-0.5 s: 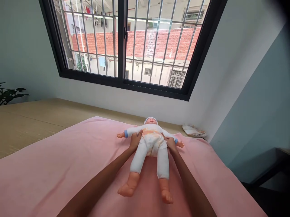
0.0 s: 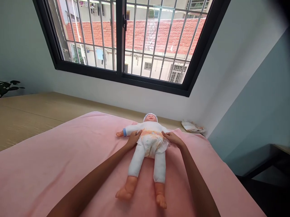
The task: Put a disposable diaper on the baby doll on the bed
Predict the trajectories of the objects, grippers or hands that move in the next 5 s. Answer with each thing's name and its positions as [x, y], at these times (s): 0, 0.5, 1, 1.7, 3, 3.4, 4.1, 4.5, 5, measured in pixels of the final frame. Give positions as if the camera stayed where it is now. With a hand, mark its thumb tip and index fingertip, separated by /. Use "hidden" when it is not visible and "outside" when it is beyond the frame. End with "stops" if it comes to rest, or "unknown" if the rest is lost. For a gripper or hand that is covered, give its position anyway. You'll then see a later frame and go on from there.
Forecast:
right hand: [161, 132]/[167, 139] [161, 134]/[164, 139] [160, 134]/[164, 140] [166, 146]/[169, 148] [160, 131]/[158, 132] [165, 127]/[163, 125] [166, 134]/[166, 129] [159, 129]/[160, 128] [166, 123]/[165, 125]

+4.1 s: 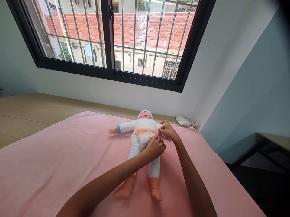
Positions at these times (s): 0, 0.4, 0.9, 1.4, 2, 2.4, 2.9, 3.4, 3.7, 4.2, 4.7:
left hand: [163, 146]/[162, 147] [162, 147]/[162, 147] [140, 125]/[136, 128] unknown
right hand: [160, 130]/[159, 125] [153, 125]/[154, 125] [159, 120]/[158, 121] [131, 143]/[131, 143] [134, 142]/[132, 140] [132, 145]/[129, 146] [130, 147]/[128, 149] [154, 128]/[151, 123] [152, 130]/[149, 129] [155, 132]/[154, 132] [158, 132]/[154, 131]

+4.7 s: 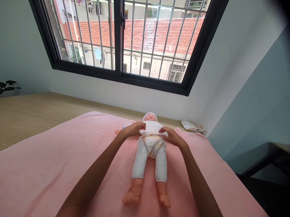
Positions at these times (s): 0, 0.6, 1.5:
left hand: [141, 135]/[144, 132] [141, 136]/[139, 136] [145, 131]/[141, 131]

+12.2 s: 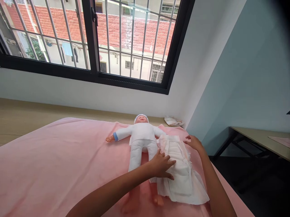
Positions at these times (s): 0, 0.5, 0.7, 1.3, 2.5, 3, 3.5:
baby doll in white outfit: [143, 137] [143, 137] [143, 137] [143, 132] [137, 127] [138, 126] [141, 127]
white and orange disposable diaper: [179, 169] [175, 172] [175, 172] [177, 171] [158, 165] [148, 161] [143, 164]
left hand: [176, 181]/[176, 162] [133, 180]/[154, 173] [147, 199]/[163, 195] [147, 130]/[142, 102] [127, 117]/[121, 95] [131, 120]/[125, 97] [140, 131]/[140, 106]
right hand: [185, 141]/[186, 139] [157, 155]/[161, 149] [162, 156]/[161, 147] [169, 153]/[164, 150] [143, 144]/[141, 146] [129, 146]/[125, 144] [121, 155]/[122, 146]

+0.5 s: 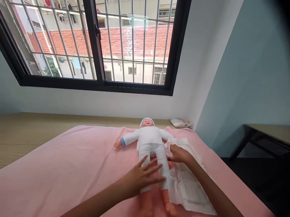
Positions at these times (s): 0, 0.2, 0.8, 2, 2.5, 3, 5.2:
baby doll in white outfit: [150, 141] [150, 141] [150, 135] [144, 131] [144, 130] [147, 130] [150, 140]
white and orange disposable diaper: [187, 176] [188, 176] [189, 175] [168, 169] [158, 165] [153, 168] hidden
left hand: [143, 186]/[165, 178] [159, 206]/[176, 202] [153, 134]/[145, 106] [132, 123]/[125, 101] [136, 125]/[129, 102] [146, 135]/[144, 110] [170, 185]/[174, 171]
right hand: [166, 159]/[170, 152] [171, 160]/[169, 150] [178, 156]/[173, 153] [150, 148]/[149, 150] [137, 151]/[133, 148] [129, 160]/[130, 151] unknown

